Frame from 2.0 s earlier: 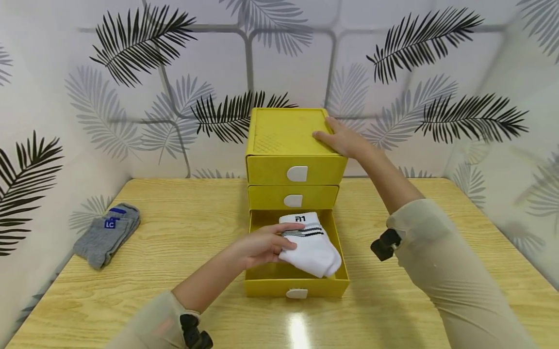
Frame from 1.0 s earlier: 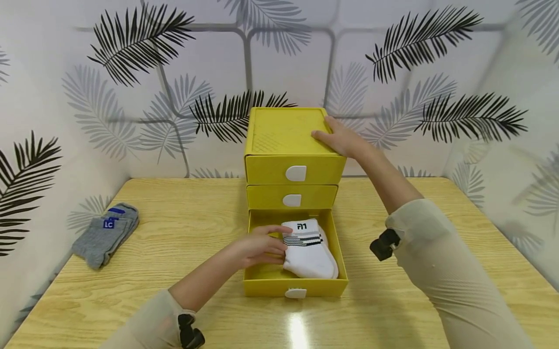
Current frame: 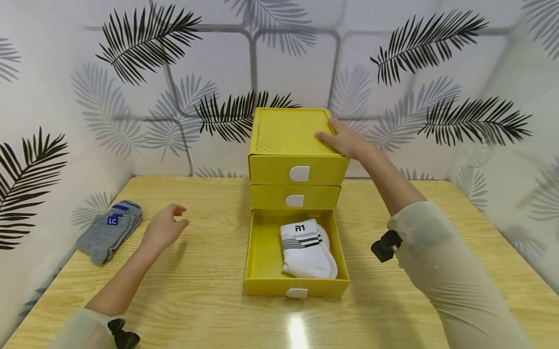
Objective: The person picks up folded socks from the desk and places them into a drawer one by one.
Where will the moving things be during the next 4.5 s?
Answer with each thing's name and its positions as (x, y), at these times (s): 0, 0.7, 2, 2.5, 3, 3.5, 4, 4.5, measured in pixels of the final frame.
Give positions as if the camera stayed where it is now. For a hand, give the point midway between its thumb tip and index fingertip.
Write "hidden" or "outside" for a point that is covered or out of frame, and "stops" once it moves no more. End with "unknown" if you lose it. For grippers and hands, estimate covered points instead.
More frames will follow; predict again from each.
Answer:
folded gray socks with blue logo: (110, 232) (113, 226) hidden (198, 226) (202, 231) (204, 224) (223, 229) (247, 241)
left hand: (197, 211) (159, 222) unknown

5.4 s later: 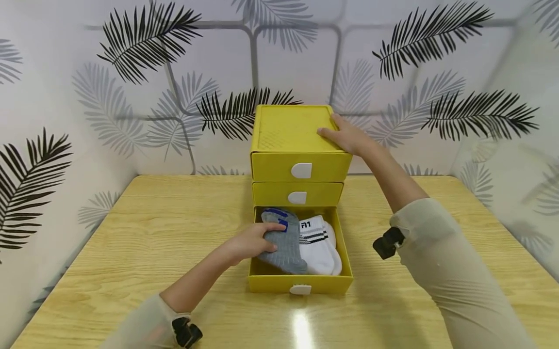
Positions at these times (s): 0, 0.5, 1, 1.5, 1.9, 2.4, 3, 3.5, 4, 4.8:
yellow drawer with white tab: (300, 279) (300, 279) (300, 279) (300, 279) (300, 277) (299, 264) (299, 248) (299, 242) (297, 231) (295, 213)
left hand: (282, 233) (277, 225) (315, 281) (317, 284) (310, 277) (307, 262) (307, 249) (307, 243) (305, 233) (303, 216)

